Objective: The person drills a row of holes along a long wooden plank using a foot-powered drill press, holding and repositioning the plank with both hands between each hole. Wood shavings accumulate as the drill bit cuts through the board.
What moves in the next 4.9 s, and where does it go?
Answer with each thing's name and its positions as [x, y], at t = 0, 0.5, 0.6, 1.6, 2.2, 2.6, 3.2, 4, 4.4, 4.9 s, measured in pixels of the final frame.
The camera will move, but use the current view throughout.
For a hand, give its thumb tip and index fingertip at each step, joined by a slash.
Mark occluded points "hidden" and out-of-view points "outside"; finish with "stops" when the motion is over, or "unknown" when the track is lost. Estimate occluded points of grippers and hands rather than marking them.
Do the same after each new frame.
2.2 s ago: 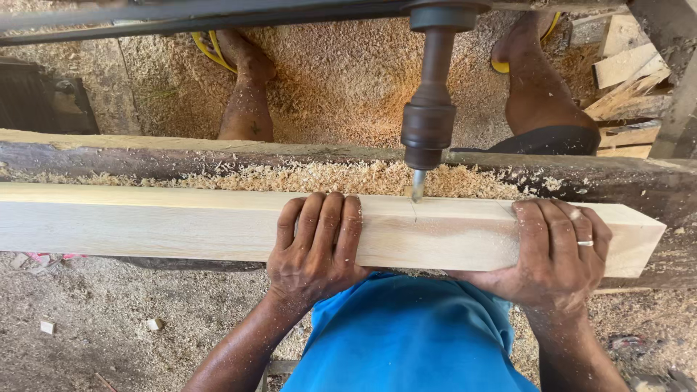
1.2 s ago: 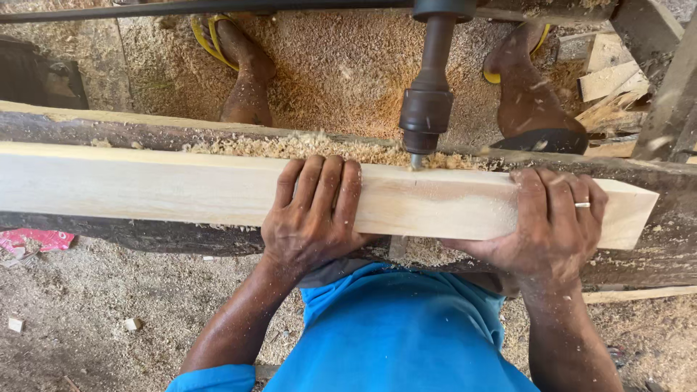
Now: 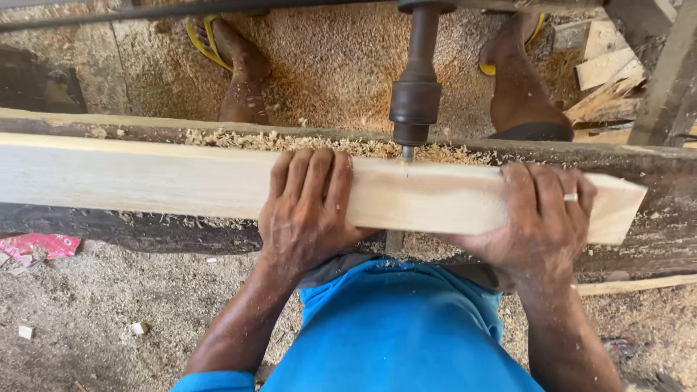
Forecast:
long pale wooden plank: [322, 189] [327, 179] [324, 176] [314, 208] [314, 206] [316, 200] [320, 181] [310, 215] [315, 214] [315, 211]
left hand: [379, 216]/[339, 155] [390, 203]/[340, 141] [390, 198]/[340, 138] [375, 236]/[327, 177] [369, 219]/[336, 173] [368, 220]/[335, 167] [381, 202]/[336, 143] [373, 244]/[330, 185] [357, 231]/[325, 185] [355, 230]/[348, 179]
right hand: [428, 227]/[506, 177] [434, 215]/[512, 155] [433, 212]/[514, 155] [418, 244]/[489, 196] [417, 242]/[492, 191] [416, 237]/[494, 183] [422, 220]/[503, 158] [414, 256]/[481, 207] [409, 250]/[481, 199] [408, 249]/[480, 193]

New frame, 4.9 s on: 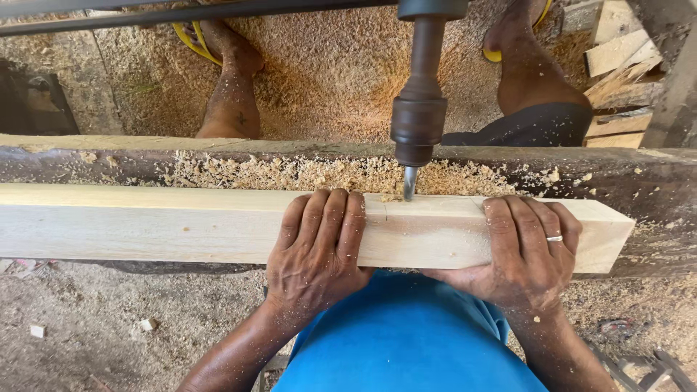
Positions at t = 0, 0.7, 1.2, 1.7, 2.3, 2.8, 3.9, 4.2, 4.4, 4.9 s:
long pale wooden plank: [317, 229] [320, 220] [321, 213] [330, 197] [312, 232] [308, 228] [315, 216] [324, 205] [329, 201] [313, 231]
left hand: [359, 245]/[350, 194] [370, 235]/[350, 185] [390, 233]/[352, 177] [392, 215]/[353, 158] [377, 259]/[341, 201] [382, 243]/[342, 197] [353, 227]/[343, 182] [355, 215]/[343, 165] [364, 210]/[344, 159] [378, 260]/[334, 196]
right hand: [414, 265]/[490, 207] [414, 254]/[494, 196] [416, 242]/[500, 181] [424, 230]/[508, 168] [404, 263]/[483, 212] [400, 259]/[478, 205] [405, 243]/[481, 184] [410, 241]/[489, 173] [409, 234]/[487, 167] [399, 262]/[470, 211]

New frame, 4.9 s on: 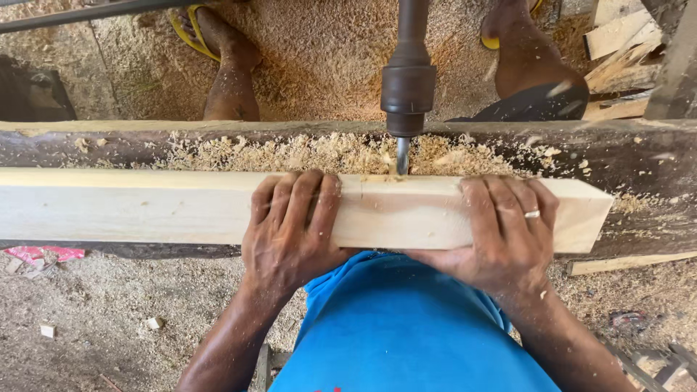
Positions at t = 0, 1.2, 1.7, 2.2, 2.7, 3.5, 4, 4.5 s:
long pale wooden plank: [307, 210] [300, 206] [302, 200] [307, 187] [312, 174] [295, 208] [294, 204] [295, 199]
left hand: [374, 240]/[328, 174] [377, 226]/[337, 170] [367, 219]/[337, 163] [389, 209]/[336, 149] [371, 181]/[333, 129] [383, 228]/[341, 172] [384, 233]/[340, 174] [374, 219]/[341, 165]
right hand: [395, 240]/[465, 184] [413, 244]/[493, 180] [410, 239]/[493, 168] [420, 225]/[504, 153] [421, 205]/[508, 145] [401, 241]/[481, 184] [401, 246]/[482, 181] [402, 238]/[485, 170]

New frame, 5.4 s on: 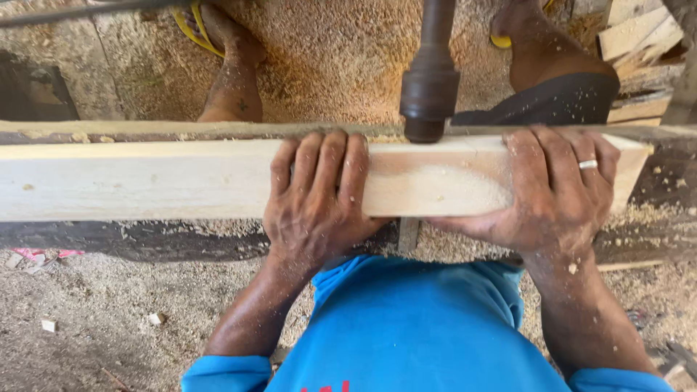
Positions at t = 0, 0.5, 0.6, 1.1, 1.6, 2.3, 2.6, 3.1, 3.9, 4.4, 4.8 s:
long pale wooden plank: [325, 180] [302, 213] [303, 214] [304, 211] [299, 207] [307, 198] [311, 185] [306, 199] [298, 211] [296, 209] [298, 204]
left hand: [378, 188]/[353, 134] [386, 237]/[343, 183] [386, 238]/[342, 179] [388, 227]/[356, 177] [372, 221]/[357, 172] [365, 213]/[356, 164] [382, 196]/[357, 149] [383, 218]/[357, 161] [360, 230]/[346, 180] [367, 222]/[351, 174] [368, 217]/[349, 169]
right hand: [427, 213]/[515, 141] [408, 246]/[487, 198] [413, 252]/[491, 199] [409, 249]/[491, 188] [405, 248]/[492, 183] [410, 239]/[498, 167] [416, 226]/[503, 150] [411, 237]/[494, 175] [400, 254]/[479, 189] [398, 244]/[480, 187] [400, 246]/[479, 179]

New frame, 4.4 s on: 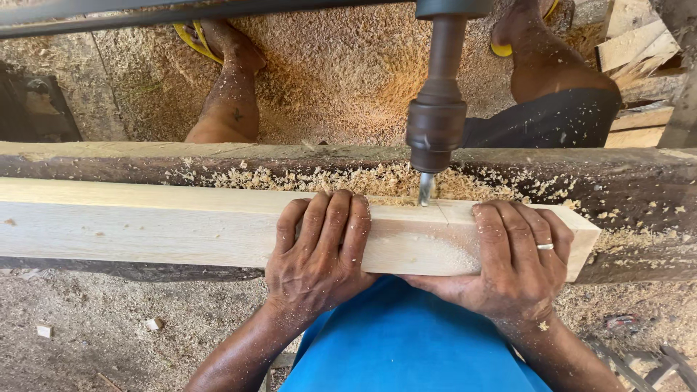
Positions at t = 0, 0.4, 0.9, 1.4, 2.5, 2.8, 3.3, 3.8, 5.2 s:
long pale wooden plank: [301, 231] [302, 226] [309, 205] [303, 227] [290, 230] [289, 228] [295, 221] [297, 201] [310, 201]
left hand: [370, 242]/[355, 196] [371, 238]/[353, 192] [382, 214]/[356, 166] [364, 236]/[351, 192] [377, 245]/[343, 199] [389, 254]/[343, 195] [372, 234]/[342, 185] [363, 221]/[343, 163] [394, 211]/[349, 158]
right hand: [402, 266]/[483, 212] [403, 267]/[482, 204] [408, 250]/[489, 178] [402, 265]/[477, 209] [394, 263]/[470, 216] [390, 264]/[471, 209] [395, 267]/[475, 202] [394, 245]/[479, 173] [414, 237]/[493, 173]

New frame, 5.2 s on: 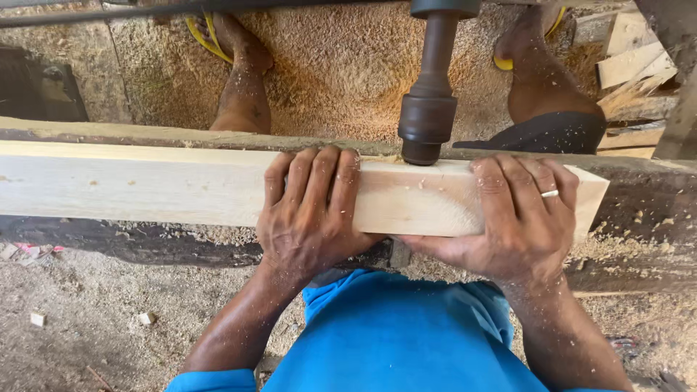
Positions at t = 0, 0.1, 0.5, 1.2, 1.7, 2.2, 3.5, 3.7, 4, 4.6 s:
long pale wooden plank: [305, 191] [311, 193] [294, 225] [303, 195] [307, 223] [321, 194] [311, 225] [320, 210] [332, 192] [319, 226]
left hand: [386, 205]/[344, 150] [371, 204]/[344, 151] [368, 244]/[356, 192] [402, 224]/[358, 157] [405, 247]/[366, 189] [413, 217]/[367, 156] [399, 263]/[336, 194] [408, 249]/[341, 177] [412, 228]/[343, 154] [412, 269]/[347, 197]
right hand: [405, 232]/[484, 172] [405, 233]/[480, 177] [405, 277]/[474, 219] [412, 244]/[484, 177] [417, 266]/[489, 214] [427, 244]/[503, 176] [434, 280]/[500, 220] [445, 258]/[517, 203] [449, 239]/[530, 177] [446, 278]/[515, 223]

